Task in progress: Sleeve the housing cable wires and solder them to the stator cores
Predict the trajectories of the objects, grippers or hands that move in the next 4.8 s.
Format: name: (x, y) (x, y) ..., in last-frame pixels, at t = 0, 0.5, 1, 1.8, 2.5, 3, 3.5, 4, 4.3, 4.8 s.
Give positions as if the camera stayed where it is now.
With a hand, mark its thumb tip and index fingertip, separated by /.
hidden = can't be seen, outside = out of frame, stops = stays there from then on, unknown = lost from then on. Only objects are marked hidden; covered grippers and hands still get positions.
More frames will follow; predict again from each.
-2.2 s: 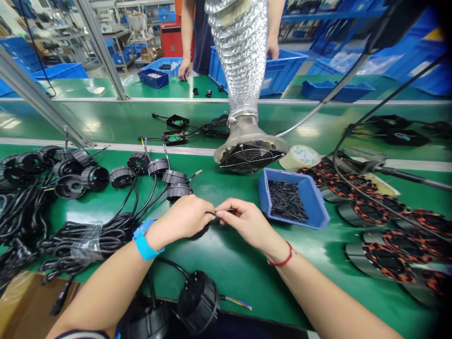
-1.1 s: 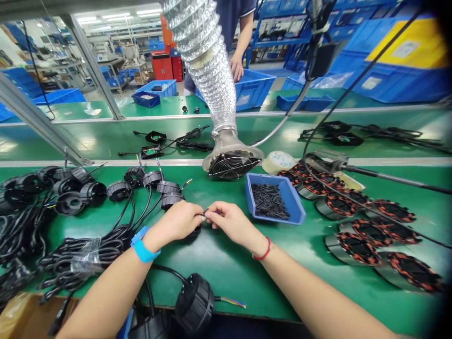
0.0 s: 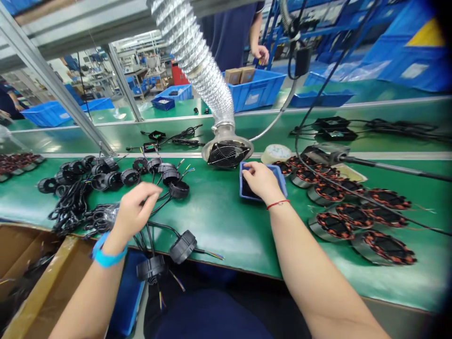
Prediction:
black round housing with cable: (183, 247) (183, 247) (181, 245) (187, 196) stops
black round housing with cable: (150, 268) (152, 267) (149, 263) (169, 212) stops
black round housing with cable: hidden hidden (170, 273) (195, 220) stops
black round housing with cable: hidden hidden (145, 307) (182, 239) (167, 234) (178, 231) (177, 242) (180, 246) (179, 243) (182, 248)
left hand: (155, 193)/(161, 194) (137, 245)/(147, 248) (157, 263)/(173, 274) (187, 231)/(198, 233) (178, 217)/(179, 230) (162, 240)/(162, 251) (166, 241)/(163, 252) (170, 249)/(175, 255) (175, 273)/(189, 242) (181, 270)/(182, 253)
right hand: (244, 171)/(242, 167) (242, 172)/(240, 169) (242, 171)/(239, 169) (246, 173)/(242, 170) (243, 173)/(243, 175) stops

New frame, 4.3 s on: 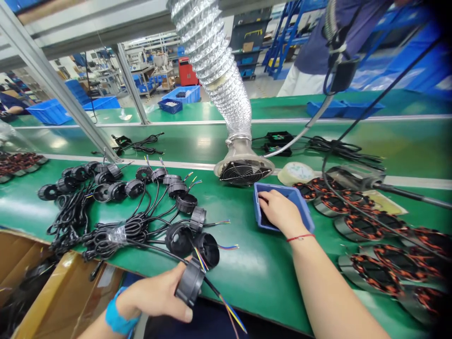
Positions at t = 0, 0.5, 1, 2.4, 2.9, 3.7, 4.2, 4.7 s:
black round housing with cable: (179, 239) (179, 239) (179, 239) (188, 202) stops
left hand: (186, 326)/(200, 277) (192, 319)/(192, 291) (176, 315)/(186, 284) (201, 180)/(203, 184) (197, 179)/(197, 185) stops
right hand: (260, 197)/(256, 198) (259, 197)/(256, 197) (260, 197)/(256, 198) (238, 185)/(232, 186) (203, 170)/(201, 173) (206, 172)/(203, 176) (207, 174)/(203, 179) (212, 174)/(210, 183)

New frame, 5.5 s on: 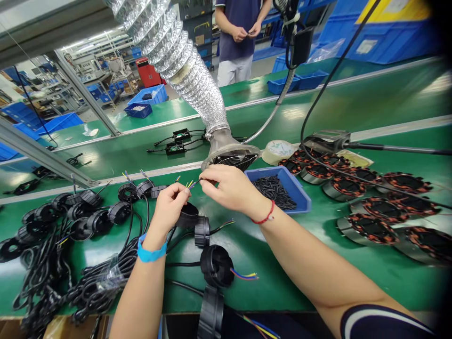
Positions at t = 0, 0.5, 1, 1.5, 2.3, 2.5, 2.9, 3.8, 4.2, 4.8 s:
right hand: (203, 180)/(201, 188) (208, 181)/(210, 190) (207, 182)/(207, 189) (200, 184)/(199, 191) (195, 177)/(193, 185) (193, 179)/(191, 189) (198, 177)/(189, 181) (196, 183)/(191, 183) (198, 182)/(188, 182) (196, 187)/(198, 192)

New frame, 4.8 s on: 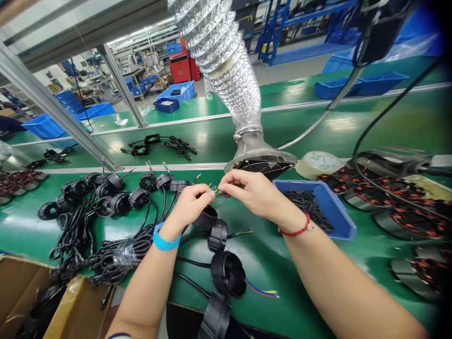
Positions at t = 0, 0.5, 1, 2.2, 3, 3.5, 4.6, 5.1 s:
black round housing with cable: (205, 218) (200, 213) (199, 215) (198, 206) stops
left hand: (213, 193)/(211, 203) (209, 195)/(208, 196) (214, 199)/(212, 200) (233, 235)/(233, 239) (233, 228)/(237, 232) (233, 231)/(238, 236) (243, 229)/(242, 235) (245, 223)/(241, 231)
right hand: (219, 186)/(221, 192) (221, 185)/(218, 185) (218, 198)/(211, 191) (285, 204)/(279, 199) (285, 200)/(278, 201) (286, 202)/(280, 201) (293, 195)/(287, 195) (265, 210)/(260, 211)

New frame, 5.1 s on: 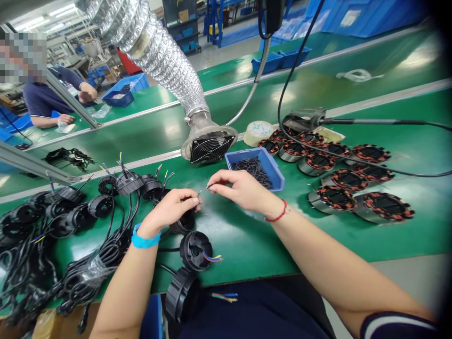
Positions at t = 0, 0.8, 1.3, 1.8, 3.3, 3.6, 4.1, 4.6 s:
left hand: (200, 201)/(200, 209) (204, 203)/(202, 212) (204, 203)/(201, 212) (205, 201)/(199, 210) (205, 202)/(201, 212) (205, 202)/(200, 213) (207, 208)/(202, 218) (204, 216)/(201, 218)
right hand: (213, 185)/(211, 187) (212, 190)/(207, 195) (212, 192)/(208, 195) (214, 197)/(212, 201) (207, 192)/(208, 194) (212, 191)/(210, 193) (207, 198)/(206, 197) (208, 200)/(205, 204)

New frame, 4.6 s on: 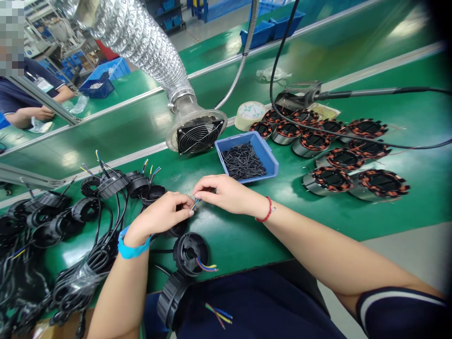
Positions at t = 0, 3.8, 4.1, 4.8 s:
black round housing with cable: (191, 254) (202, 259) (202, 260) (198, 265)
left hand: (195, 212)/(191, 215) (198, 260)/(203, 251) (198, 261)/(204, 252) (192, 263)/(197, 246)

